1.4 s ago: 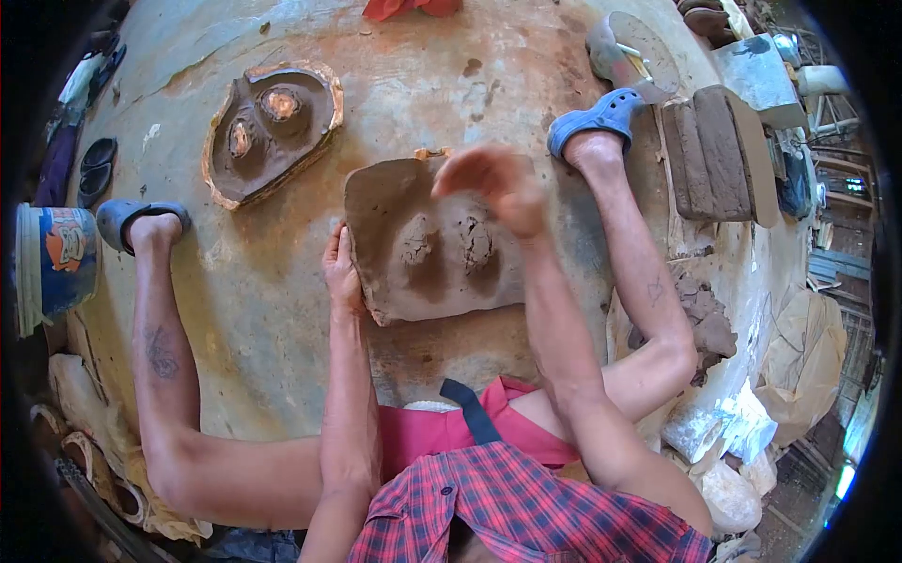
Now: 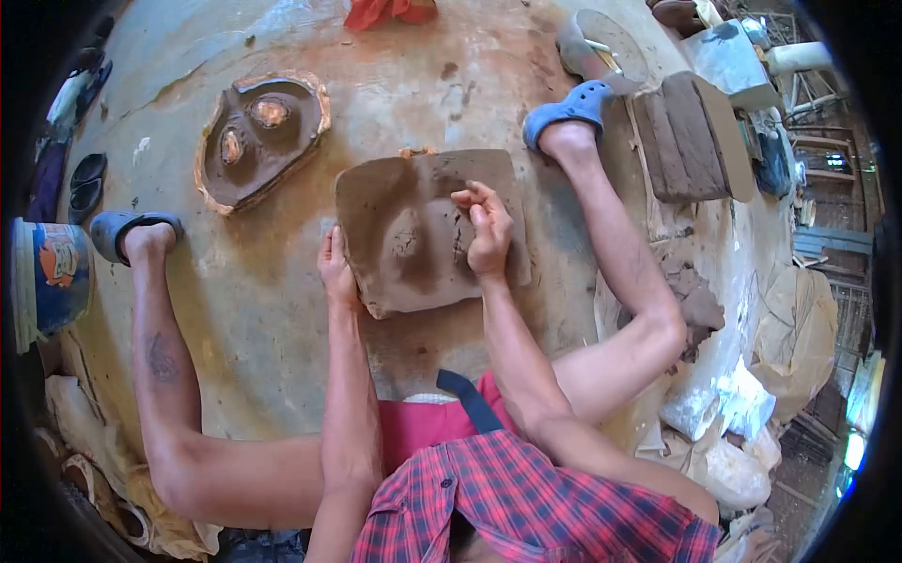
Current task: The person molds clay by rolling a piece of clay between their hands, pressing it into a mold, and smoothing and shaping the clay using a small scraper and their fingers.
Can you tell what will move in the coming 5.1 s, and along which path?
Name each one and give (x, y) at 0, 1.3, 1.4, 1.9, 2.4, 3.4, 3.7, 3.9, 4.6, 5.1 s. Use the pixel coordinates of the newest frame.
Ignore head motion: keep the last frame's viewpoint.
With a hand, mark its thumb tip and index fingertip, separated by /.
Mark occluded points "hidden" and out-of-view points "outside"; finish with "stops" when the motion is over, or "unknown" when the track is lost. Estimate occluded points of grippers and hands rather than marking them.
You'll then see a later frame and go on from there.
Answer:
right hand: (476, 204)/(470, 183) (484, 267)/(546, 236) (487, 267)/(541, 237) (490, 255)/(520, 243) (493, 239)/(528, 243) (479, 211)/(530, 203) (470, 205)/(535, 191) (457, 195)/(531, 163) (435, 189)/(488, 125) (417, 195)/(432, 138)

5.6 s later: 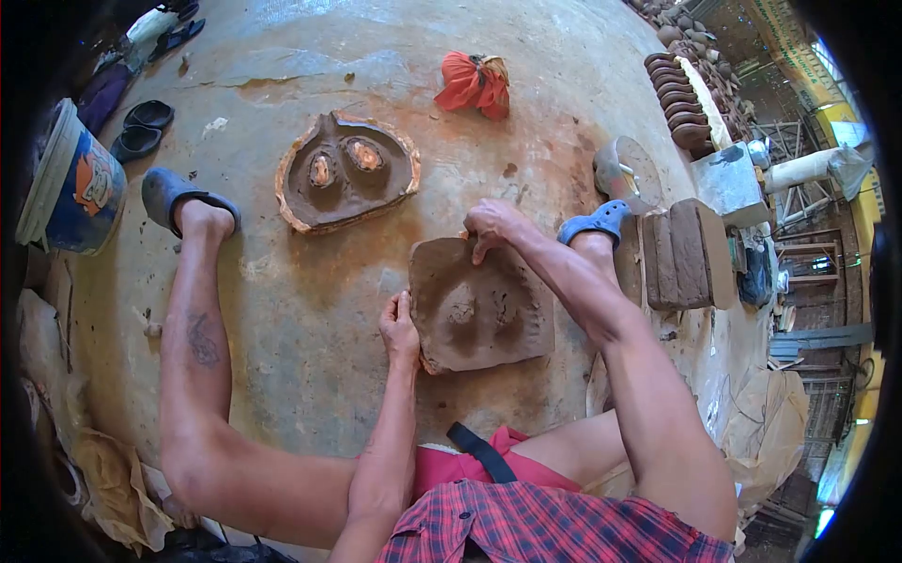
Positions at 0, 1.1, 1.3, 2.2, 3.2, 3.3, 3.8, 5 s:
left hand: (403, 292)/(411, 290) (399, 278)/(401, 277) stops

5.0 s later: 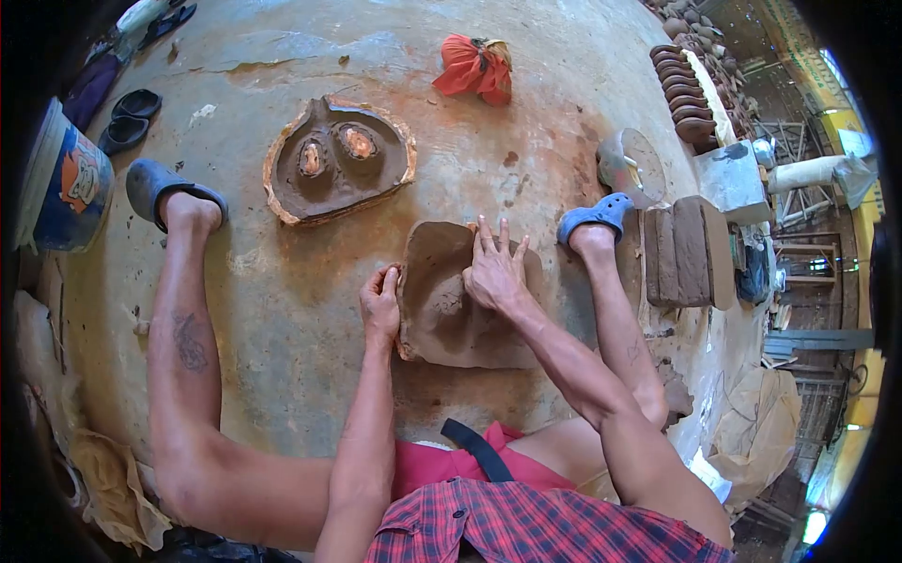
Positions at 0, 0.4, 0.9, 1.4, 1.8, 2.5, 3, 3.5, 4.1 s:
mold lined with a clay slab: (469, 296) (470, 297) (470, 297) (469, 298) (471, 299) (471, 299) (472, 300) (480, 305) (485, 311)
left hand: (392, 268)/(399, 264) (393, 268)/(400, 264) (393, 266)/(400, 263) (404, 268)/(407, 265) (433, 287)/(410, 272) (423, 289)/(408, 272) (427, 291)/(413, 271) (435, 279)/(404, 273) (444, 279)/(412, 265)
right hand: (470, 268)/(478, 226) (479, 266)/(482, 222) (481, 256)/(477, 229) (454, 273)/(490, 213) (445, 280)/(460, 217) (432, 284)/(451, 205) (429, 281)/(453, 196) (451, 273)/(484, 205) (491, 272)/(531, 234)

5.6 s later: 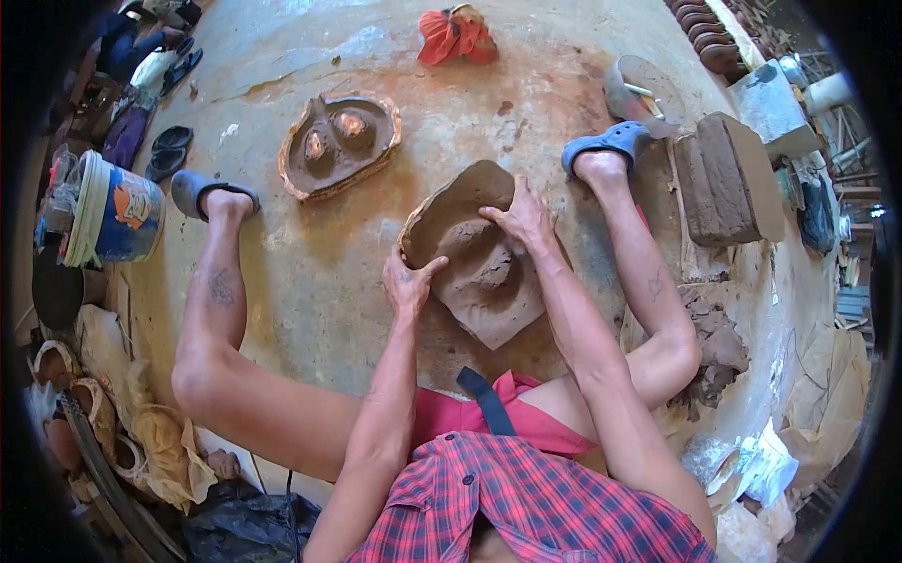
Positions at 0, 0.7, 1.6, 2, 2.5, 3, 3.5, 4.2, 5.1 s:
mold lined with a clay slab: (476, 255) (484, 253) (481, 255) (481, 251) (479, 254) (478, 256) (485, 266) (494, 265) (495, 262)
red plastic scraper: (643, 217) (643, 217) (643, 217) (643, 217) (643, 218) (642, 219) (628, 165) (499, 197) (479, 234)
left hand: (446, 260)/(407, 245) (463, 287)/(411, 267) (464, 286)/(407, 260) (454, 272)/(407, 252) (442, 265)/(401, 250) (425, 236)/(399, 217) (450, 304)/(418, 308) (477, 214)/(473, 195) (476, 212)/(476, 189)
right hand: (484, 210)/(519, 174) (521, 268)/(570, 210) (497, 311)/(515, 224) (494, 305)/(521, 221) (625, 209)/(666, 181) (648, 230)/(649, 219) (622, 176)/(630, 183) (503, 205)/(502, 204) (484, 231)/(484, 230)

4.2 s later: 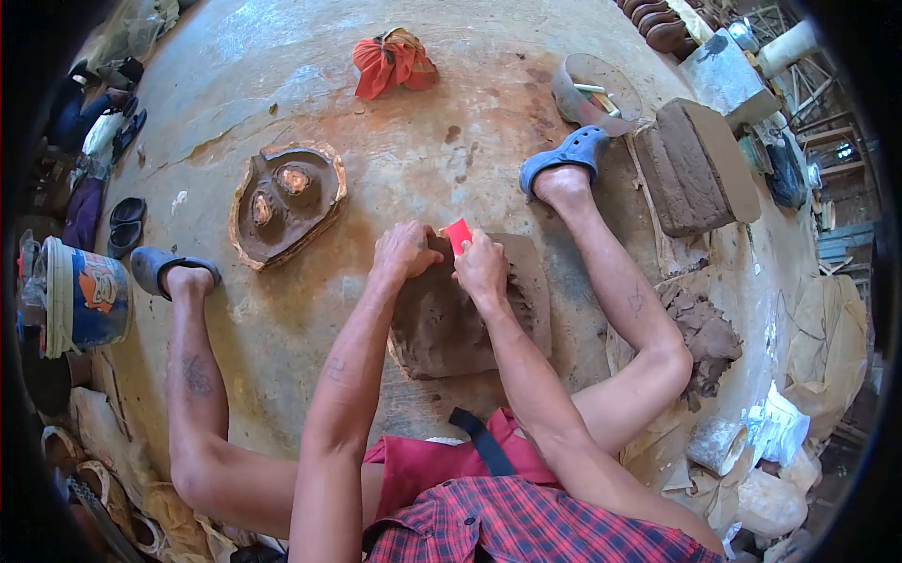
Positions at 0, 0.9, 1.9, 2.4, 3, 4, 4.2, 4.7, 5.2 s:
red plastic scraper: (458, 236) (445, 279) (420, 342) (466, 368) (765, 299) (520, 260) (513, 263) (489, 263) (458, 274)
tapered strip of clay: hidden hidden (378, 278) (323, 279) (804, 299) hidden hidden hidden hidden
left hand: (438, 259)/(431, 238) (436, 258)/(433, 233) (384, 243)/(371, 226) (306, 239)/(282, 222) (434, 199)/(421, 186) (469, 381)/(472, 395) (402, 299)/(393, 302) (484, 230)/(489, 214) (480, 221)/(487, 207)
right hand: (463, 245)/(463, 242) (447, 276)/(448, 274) (413, 336)/(412, 330) (466, 362)/(463, 354) (770, 313)/(771, 307) (533, 253)/(529, 253) (525, 258)/(520, 257) (498, 259)/(496, 264) (464, 272)/(466, 270)

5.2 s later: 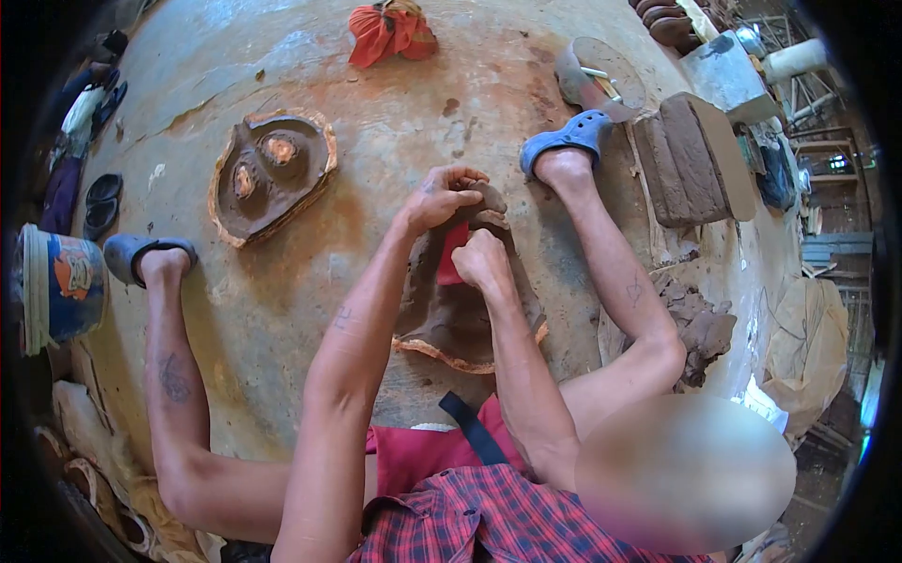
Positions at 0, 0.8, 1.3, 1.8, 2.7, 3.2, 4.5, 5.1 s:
mold lined with a clay slab: (465, 296) (465, 296) (465, 296) (465, 296) (465, 296) (465, 296) (469, 243) (456, 253)
red plastic scraper: (452, 253) (445, 258) (442, 260) (434, 283) (437, 273) (828, 365) (591, 278) (549, 275)
long curved strip of clay: (465, 205) (420, 234) (412, 234) (408, 235) (496, 182) (842, 375) hidden hidden
left hand: (481, 199)/(488, 184) (429, 186)/(432, 162) (424, 186)/(425, 162) (415, 182)/(416, 157) (509, 186)/(505, 122) (834, 411)/(868, 350) (454, 166)/(447, 164) (383, 249)/(389, 245)
right hand: (460, 252)/(462, 250) (455, 265)/(460, 263) (446, 255)/(446, 247) (437, 274)/(437, 267) (452, 263)/(451, 247) (830, 373)/(825, 366) (599, 269)/(595, 269) (554, 266)/(546, 275)

